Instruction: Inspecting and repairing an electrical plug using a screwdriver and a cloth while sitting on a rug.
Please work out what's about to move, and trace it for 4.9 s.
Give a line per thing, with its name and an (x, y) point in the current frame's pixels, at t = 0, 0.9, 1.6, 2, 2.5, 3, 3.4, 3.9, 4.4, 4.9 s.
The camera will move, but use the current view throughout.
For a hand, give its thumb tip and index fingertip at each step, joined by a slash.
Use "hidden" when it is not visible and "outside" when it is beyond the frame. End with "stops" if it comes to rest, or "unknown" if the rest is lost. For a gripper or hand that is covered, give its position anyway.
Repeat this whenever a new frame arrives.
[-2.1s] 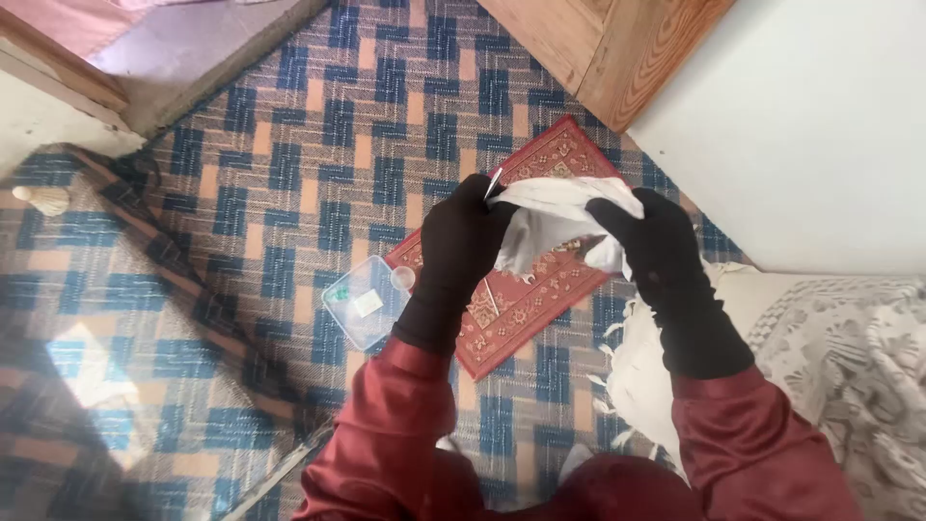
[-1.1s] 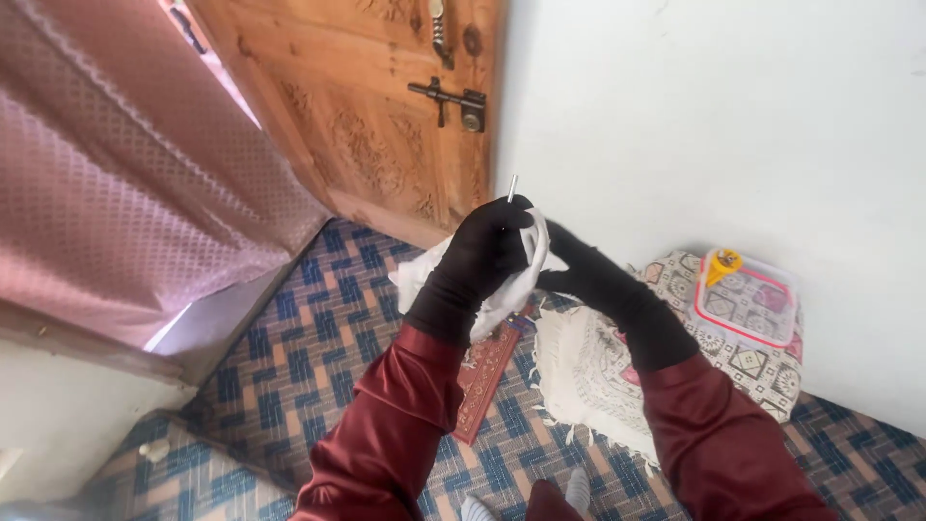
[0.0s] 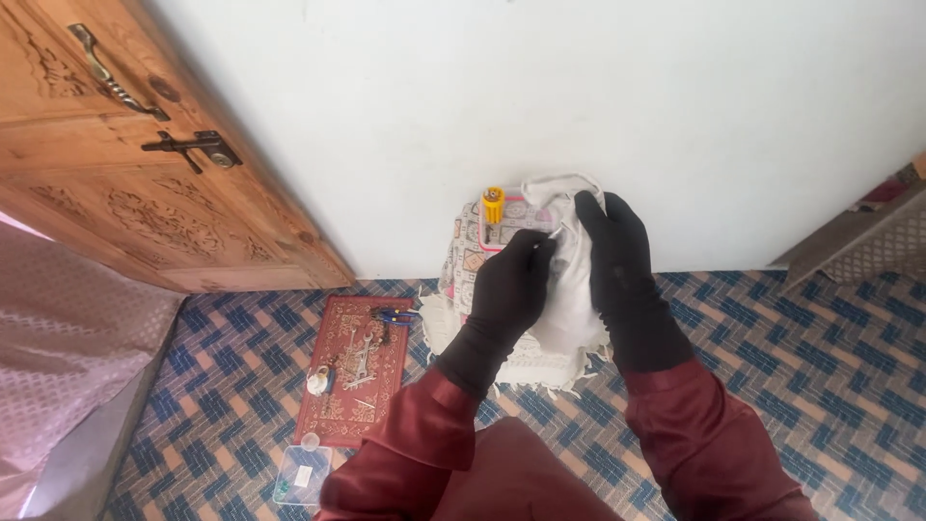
white cloth: (569, 260) (646, 287) (599, 231) (589, 241) (556, 214) (565, 218) (600, 236) (578, 234) (555, 247) (602, 247)
thin metal screwdriver shaft: (553, 236) (633, 230) (613, 167) (604, 172) (569, 178) (535, 185) (540, 173) (562, 210) (543, 198) (524, 186)
left hand: (551, 250)/(545, 227) (620, 265)/(618, 281) (593, 219)/(581, 223) (585, 225)/(575, 226) (549, 187)/(545, 192) (547, 200)/(547, 208) (538, 192)/(537, 201) (537, 211)/(541, 219) (539, 210)/(541, 213) (498, 183)/(495, 200)
right hand: (582, 201)/(573, 218) (674, 226)/(655, 212) (601, 190)/(595, 200) (592, 194)/(588, 204) (546, 223)/(555, 215) (550, 229)/(560, 216) (613, 198)/(599, 205) (595, 202)/(587, 200) (556, 233)/(568, 228) (611, 209)/(616, 210)

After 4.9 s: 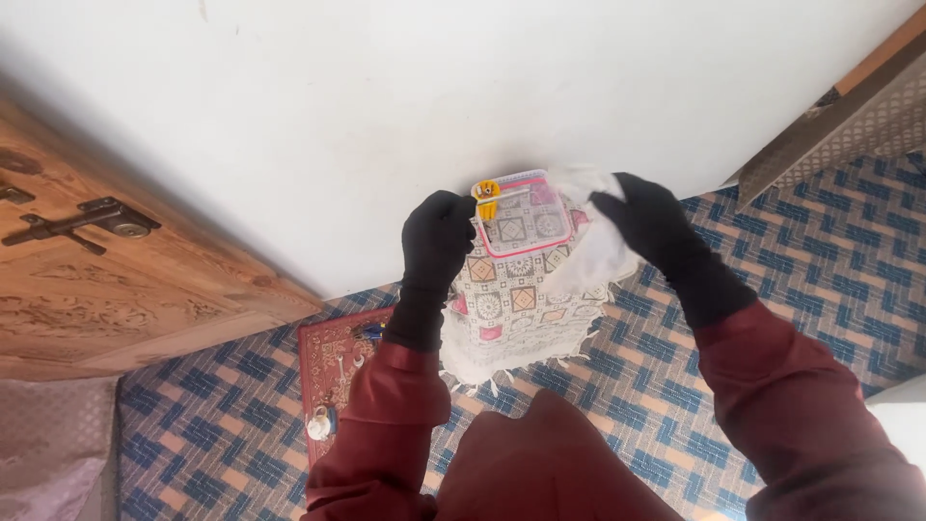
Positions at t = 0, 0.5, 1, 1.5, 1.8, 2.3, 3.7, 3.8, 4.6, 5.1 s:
white cloth: (595, 239) (545, 246) (602, 189) (619, 178) (598, 202) (588, 180) (559, 181) (548, 181) (581, 121) (564, 189)
thin metal screwdriver shaft: (501, 197) (552, 207) (614, 159) (596, 181) (590, 163) (573, 184) hidden hidden (549, 190) (553, 174)
left hand: (472, 201)/(472, 218) (524, 233)/(535, 250) (582, 192)/(591, 216) (577, 194)/(592, 218) (574, 199)/(590, 223) (558, 200)/(574, 218) (543, 227)/(546, 210) (545, 221)/(549, 211) (533, 195)/(535, 225) (543, 212)/(543, 214)
right hand: (596, 198)/(600, 196) (551, 215)/(537, 224) (610, 169)/(613, 188) (619, 148)/(600, 162) (589, 172)/(590, 188) (595, 144)/(571, 153) (562, 154)/(552, 177) (553, 166)/(545, 187) (588, 135)/(563, 109) (584, 185)/(579, 179)

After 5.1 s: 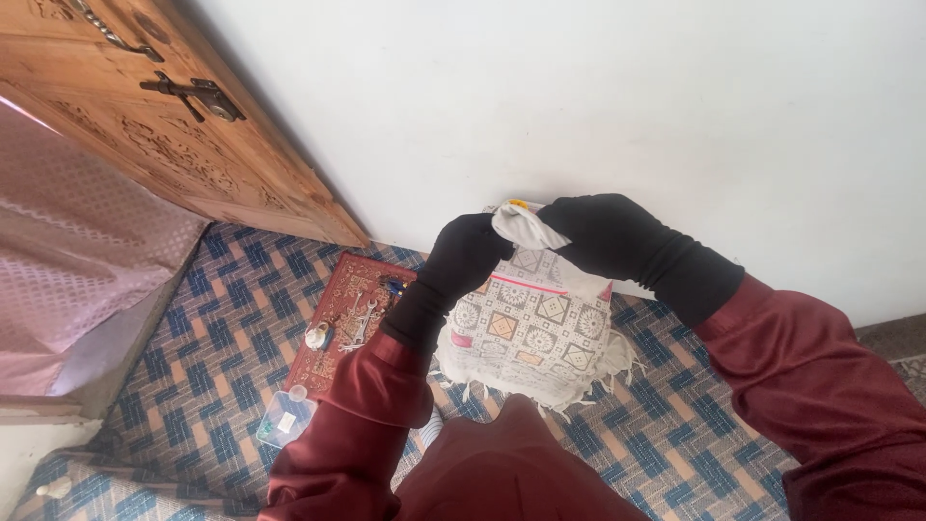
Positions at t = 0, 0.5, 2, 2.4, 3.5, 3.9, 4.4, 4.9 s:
white cloth: (532, 232) (580, 219) (511, 235) (594, 230) (519, 232) (573, 179) (497, 212) (565, 244)
thin metal screwdriver shaft: (528, 213) (534, 198) hidden (500, 188) (518, 212) (524, 221) (525, 200) (525, 176)
left hand: (506, 243)/(508, 245) (504, 219)/(518, 246) (507, 254)/(512, 252) (472, 206)/(484, 231) (507, 242)/(512, 257) (497, 238)/(484, 248) (492, 237)/(503, 232) (494, 205)/(503, 225)
right hand: (552, 236)/(554, 229) (640, 169)/(601, 160) (520, 254)/(513, 228) (617, 175)/(593, 184) (521, 221)/(512, 214) (566, 165)/(567, 151) (505, 239)/(514, 213) (629, 192)/(601, 170)

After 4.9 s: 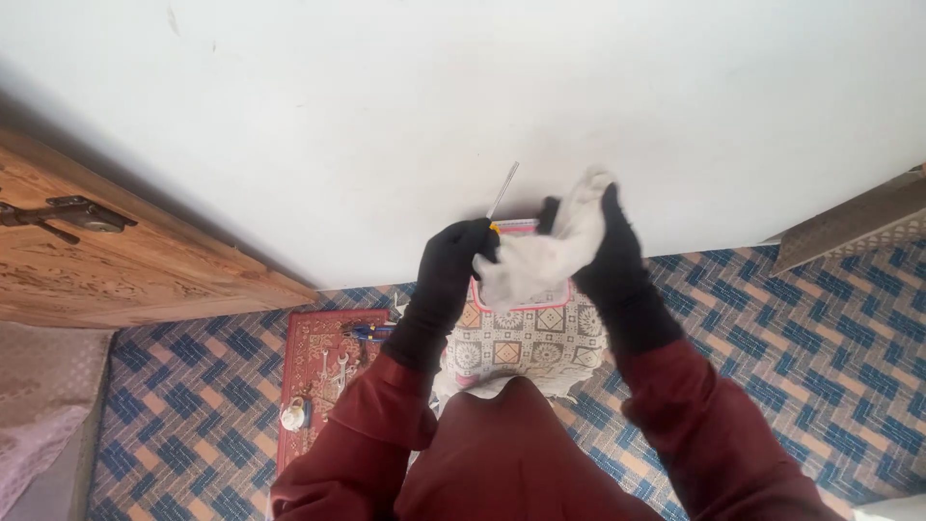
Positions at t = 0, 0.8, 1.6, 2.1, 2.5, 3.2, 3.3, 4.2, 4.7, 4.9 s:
white cloth: (558, 246) (602, 231) (580, 280) (641, 259) (544, 281) (538, 261) (545, 268) (563, 259) (524, 198) (510, 253)
thin metal screwdriver shaft: (502, 191) (533, 206) (513, 194) (499, 185) (568, 229) hidden hidden (532, 251) (541, 242) (544, 239)
left hand: (480, 228)/(493, 244) (510, 238)/(512, 257) (538, 243)/(540, 246) (452, 202)/(467, 205) (528, 255)/(533, 274) (512, 255)/(519, 244) (513, 259)/(520, 247) (533, 265)/(528, 270) (530, 256)/(532, 253) (492, 278)/(493, 277)
right hand: (607, 182)/(572, 165) (613, 192)/(583, 189) (555, 265)/(551, 269) (621, 221)/(609, 228) (544, 245)/(523, 235) (538, 260)/(533, 239) (549, 252)/(543, 239) (580, 203)/(562, 201) (520, 251)/(519, 183) (520, 294)/(507, 232)

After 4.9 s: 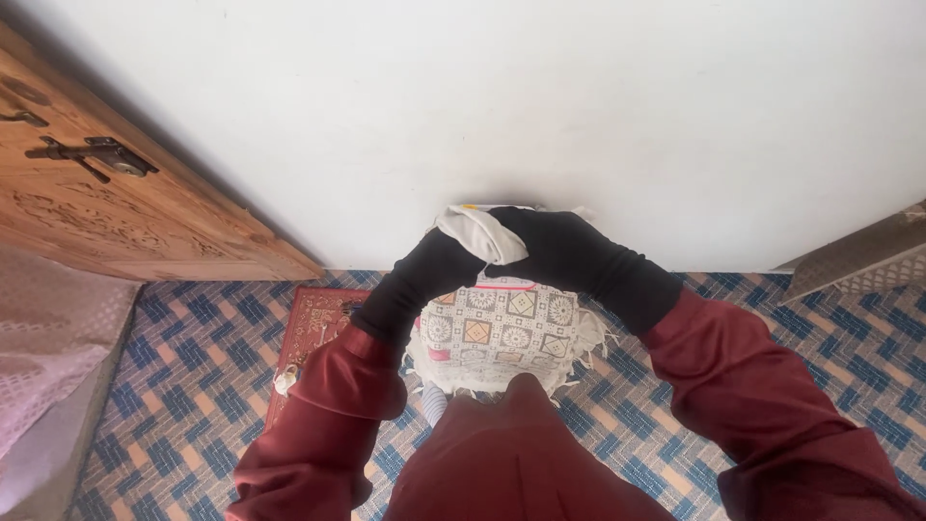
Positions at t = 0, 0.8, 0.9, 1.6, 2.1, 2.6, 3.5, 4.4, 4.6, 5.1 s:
white cloth: (483, 234) (516, 262) (517, 263) (492, 241) (555, 238) (523, 243) (545, 198) (531, 196) (441, 233) (526, 222)
thin metal screwdriver shaft: (524, 228) (538, 215) (535, 213) (512, 201) (493, 191) (521, 232) (454, 218) (459, 246) (458, 238) (454, 216)
left hand: (474, 265)/(475, 264) (510, 261)/(508, 274) (506, 259)/(505, 270) (474, 253)/(485, 246) (473, 233)/(480, 253) (488, 267)/(490, 272) (438, 242)/(437, 262) (436, 269)/(425, 275) (444, 250)/(458, 247) (424, 241)/(420, 248)
right hand: (490, 275)/(483, 215) (513, 231)/(495, 232) (516, 222)/(501, 211) (506, 246)/(509, 236) (572, 184)/(543, 187) (550, 188)/(534, 196) (523, 200)/(528, 197) (517, 172)/(508, 168) (440, 234)/(438, 219) (518, 208)/(530, 202)

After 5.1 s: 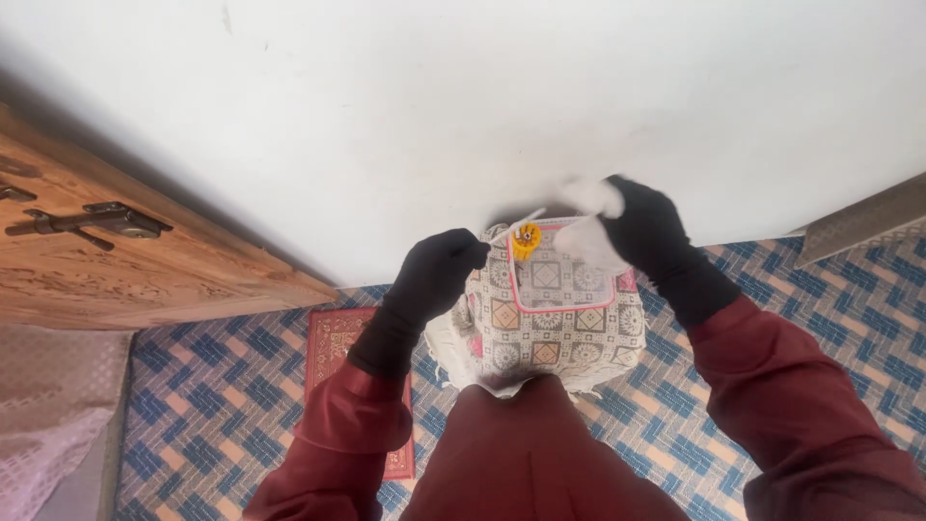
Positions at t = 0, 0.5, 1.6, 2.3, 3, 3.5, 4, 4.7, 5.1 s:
white cloth: (590, 224) (560, 262) (650, 219) (658, 202) (629, 226) (603, 298) (605, 282) (482, 290) (503, 244)
thin metal screwdriver shaft: (515, 226) (553, 236) (558, 194) (573, 247) (534, 231) (578, 284) (585, 253) (606, 223) (589, 222)
left hand: (486, 254)/(480, 261) (546, 243)/(549, 257) (536, 235)/(542, 254) (549, 267)/(546, 282) (522, 259)/(524, 268) (582, 295)/(578, 286) (611, 292)/(599, 267) (456, 277)/(453, 271) (483, 249)/(492, 231)
right hand: (582, 211)/(592, 203) (567, 219)/(547, 219) (638, 191)/(619, 194) (667, 157)/(638, 161) (620, 196)/(617, 194) (597, 261)/(588, 256) (609, 252)/(594, 246) (609, 251)/(608, 240) (598, 240)/(589, 233)

